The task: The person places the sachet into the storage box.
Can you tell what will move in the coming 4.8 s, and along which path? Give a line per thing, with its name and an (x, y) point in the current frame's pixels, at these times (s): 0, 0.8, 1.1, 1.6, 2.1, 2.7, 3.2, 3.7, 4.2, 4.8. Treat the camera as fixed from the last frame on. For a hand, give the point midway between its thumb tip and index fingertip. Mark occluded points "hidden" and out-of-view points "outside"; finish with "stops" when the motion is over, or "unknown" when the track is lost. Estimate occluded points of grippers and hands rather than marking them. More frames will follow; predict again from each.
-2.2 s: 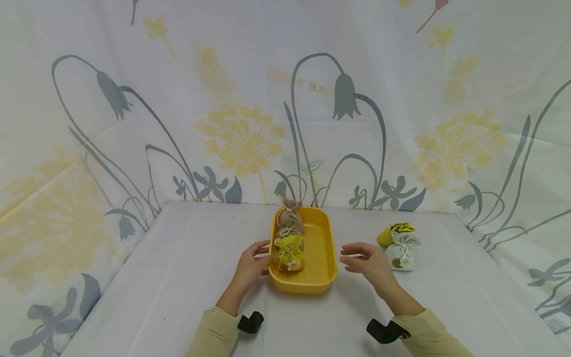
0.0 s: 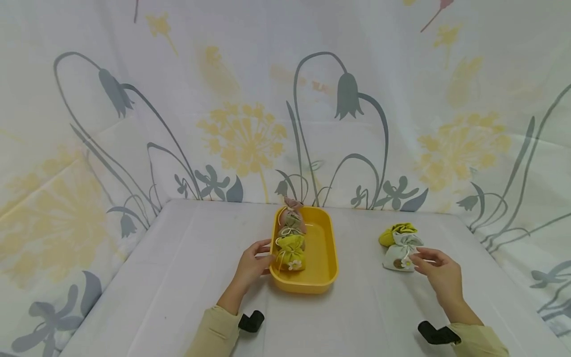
pale blue sachet: (401, 254) (401, 254) (400, 253) (400, 255) (396, 261) (386, 260) (369, 251) (351, 239) (337, 228) (321, 219)
right hand: (413, 251) (417, 239) (411, 239) (409, 242) (408, 249) (400, 249) (382, 239) (366, 227) (348, 215) (330, 206)

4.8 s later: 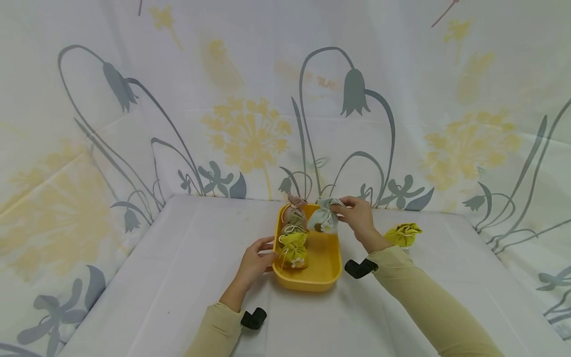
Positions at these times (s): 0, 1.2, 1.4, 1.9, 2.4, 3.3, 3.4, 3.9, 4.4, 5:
right hand: (334, 204) (331, 211) (336, 211) (353, 217) (373, 230) (415, 243) (418, 242) (419, 233) (410, 229) (411, 229)

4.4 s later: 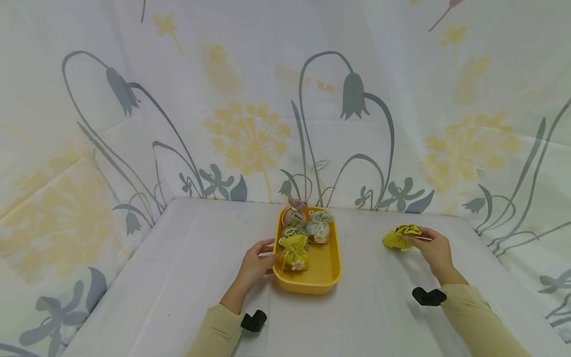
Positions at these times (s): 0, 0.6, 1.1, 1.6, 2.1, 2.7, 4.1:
yellow sachet: (401, 237) (399, 240) (396, 245) (386, 247) (372, 243) (348, 235) (318, 244)
right hand: (410, 231) (411, 231) (410, 234) (402, 235) (387, 231) (364, 223) (329, 233)

